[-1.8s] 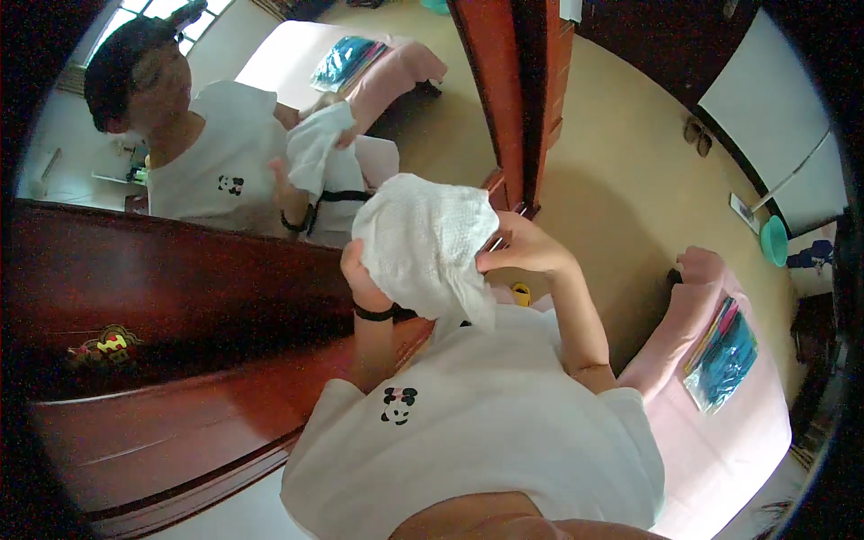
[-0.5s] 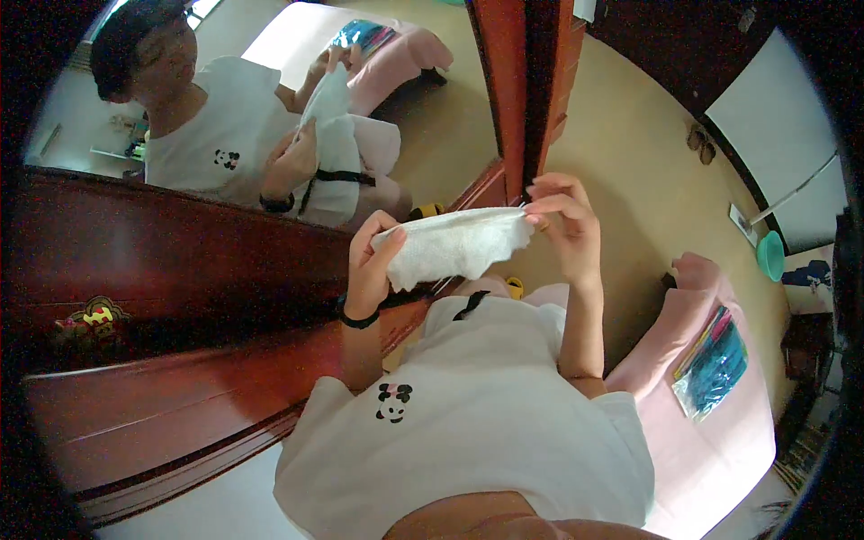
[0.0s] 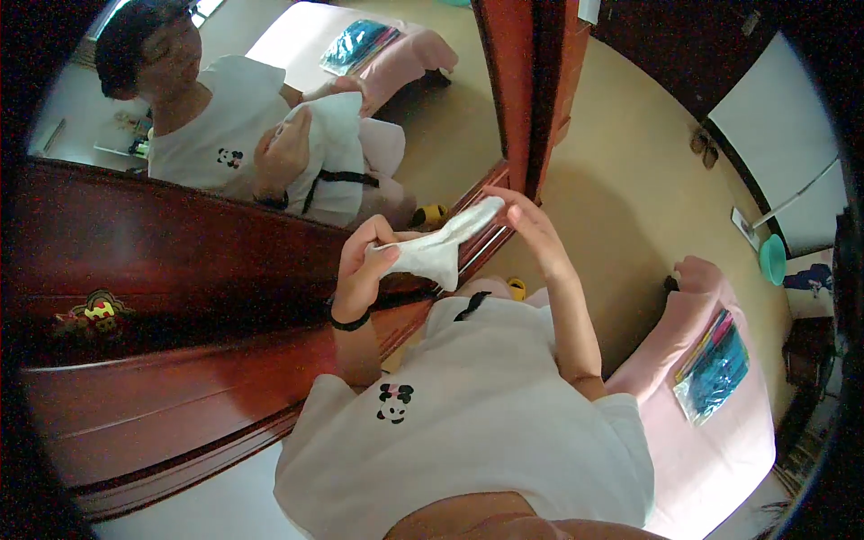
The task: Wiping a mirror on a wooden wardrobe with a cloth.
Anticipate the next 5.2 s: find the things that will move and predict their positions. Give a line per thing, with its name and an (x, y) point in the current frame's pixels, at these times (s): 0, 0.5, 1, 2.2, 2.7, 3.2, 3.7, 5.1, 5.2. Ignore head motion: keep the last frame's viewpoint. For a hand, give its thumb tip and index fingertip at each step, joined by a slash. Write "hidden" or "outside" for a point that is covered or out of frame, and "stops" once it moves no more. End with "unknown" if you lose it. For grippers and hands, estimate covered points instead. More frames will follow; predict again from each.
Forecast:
white cloth: (439, 248) (476, 230) (492, 266) (477, 262) (471, 266) (486, 102) (488, 49) (503, 126) (498, 127)
left hand: (394, 247)/(390, 250) (407, 256)/(400, 258) (465, 275)/(486, 253) (434, 252)/(460, 240) (444, 263)/(453, 240) (256, 273)/(221, 267) unknown
right hand: (511, 207)/(493, 187) (534, 228)/(546, 198) (497, 218)/(489, 193) (519, 245)/(511, 248) (480, 247)/(463, 244) (460, 111)/(488, 91) (420, 35)/(469, 3) (532, 111)/(525, 91) (526, 114)/(520, 93)

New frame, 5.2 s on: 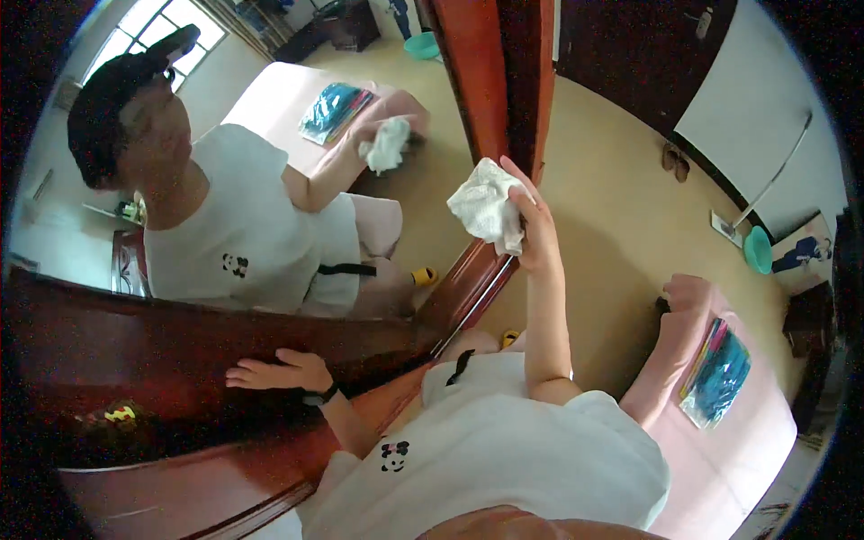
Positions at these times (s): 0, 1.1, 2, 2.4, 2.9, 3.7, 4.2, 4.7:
white cloth: (486, 204) (444, 309) (444, 310) (440, 320) (438, 345) (437, 323) (440, 340) (512, 186)
left hand: (274, 352)/(236, 358) (425, 328)/(423, 318) (437, 330)/(428, 319) (426, 335)/(420, 327) (426, 341)/(415, 338) (426, 336)/(421, 327) (418, 326)/(411, 322) (280, 364)/(251, 357)
right hand: (512, 189)/(503, 165) (478, 308)/(465, 292) (482, 318)/(456, 305) (473, 330)/(453, 313) (466, 348)/(457, 332) (458, 329)/(439, 320) (476, 349)/(444, 304) (529, 184)/(514, 171)

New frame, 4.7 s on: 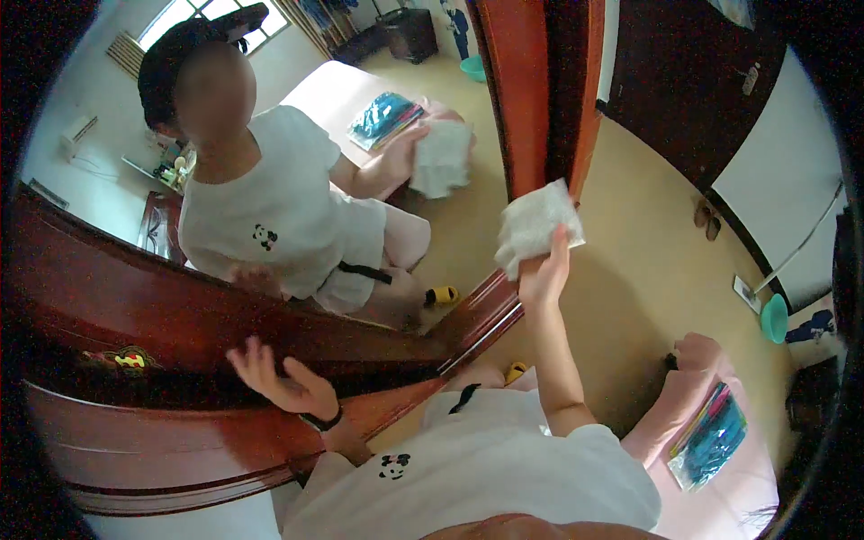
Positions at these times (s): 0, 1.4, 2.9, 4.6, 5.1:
white cloth: (539, 227) (526, 174) (394, 101) (541, 289) (440, 295)
left hand: (293, 349)/(268, 337) (297, 339)/(258, 333) (314, 336)/(276, 339) (287, 344)/(244, 341) unknown
right hand: (554, 227)/(544, 212) (536, 173)/(524, 174) (326, 164)/(331, 119) (563, 272)/(547, 274) (426, 317)/(421, 299)

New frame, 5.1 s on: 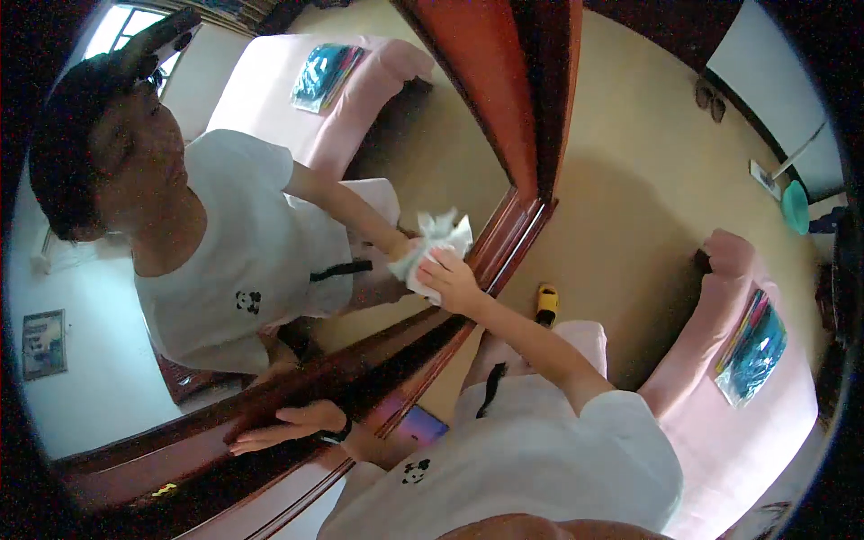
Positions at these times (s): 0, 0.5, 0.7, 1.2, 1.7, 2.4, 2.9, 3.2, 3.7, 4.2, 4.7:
white cloth: (437, 262) (511, 150) (486, 163) (453, 244) hidden (349, 410) (299, 422) (249, 431) (77, 472) hidden hidden
plain wooden sliding wardrobe door: (250, 513) (250, 513) (250, 513) (250, 513) (212, 471) (208, 407) (171, 351) (173, 341) (161, 296) (178, 263) (190, 264)
right hand: (429, 290)/(416, 274) (484, 167)/(490, 129) (460, 192)/(464, 162) (460, 221)/(447, 224) (137, 518)/(110, 499) (348, 416)/(332, 409) unknown

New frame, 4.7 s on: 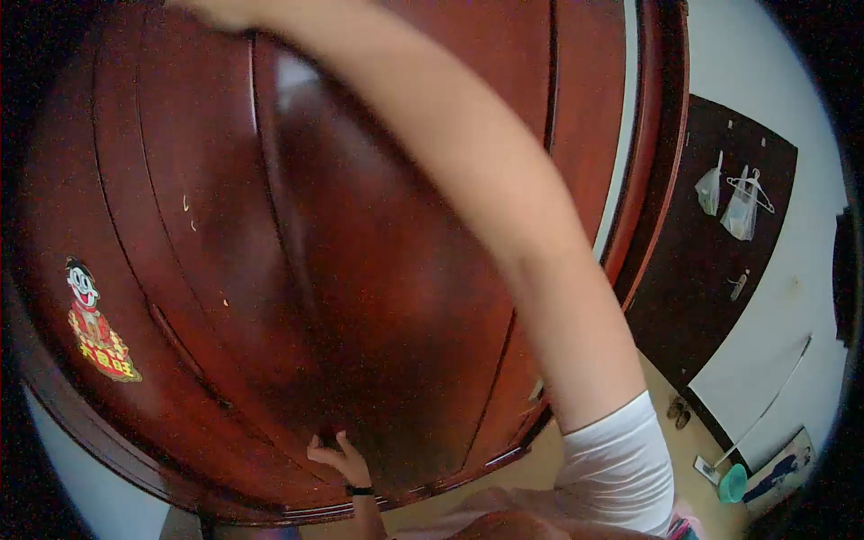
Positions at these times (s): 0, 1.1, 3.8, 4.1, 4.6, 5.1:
white cloth: hidden outside hidden (347, 418) (517, 399) (495, 409)
plain wooden sliding wardrobe door: (412, 270) (413, 225) (385, 361) stops
left hand: (339, 431)/(316, 436) (353, 425)/(329, 433) outside/(333, 539) (340, 537)/(341, 533) (336, 507)/(337, 506) (377, 484)/(374, 480)

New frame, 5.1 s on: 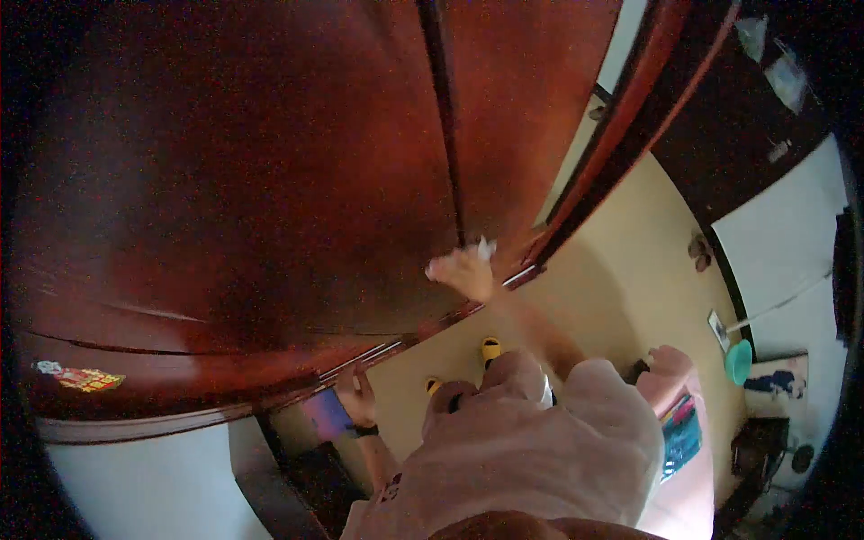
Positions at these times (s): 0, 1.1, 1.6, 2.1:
white cloth: (473, 255) (569, 168) (548, 179) hidden
mirrored sliding wardrobe door: (594, 115) (574, 94) (585, 92) (441, 276)
plain wooden sliding wardrobe door: (311, 175) hidden hidden (286, 242)
right hand: (448, 271)/(434, 265) (585, 161)/(593, 148) (559, 170)/(559, 164) (509, 201)/(500, 198)

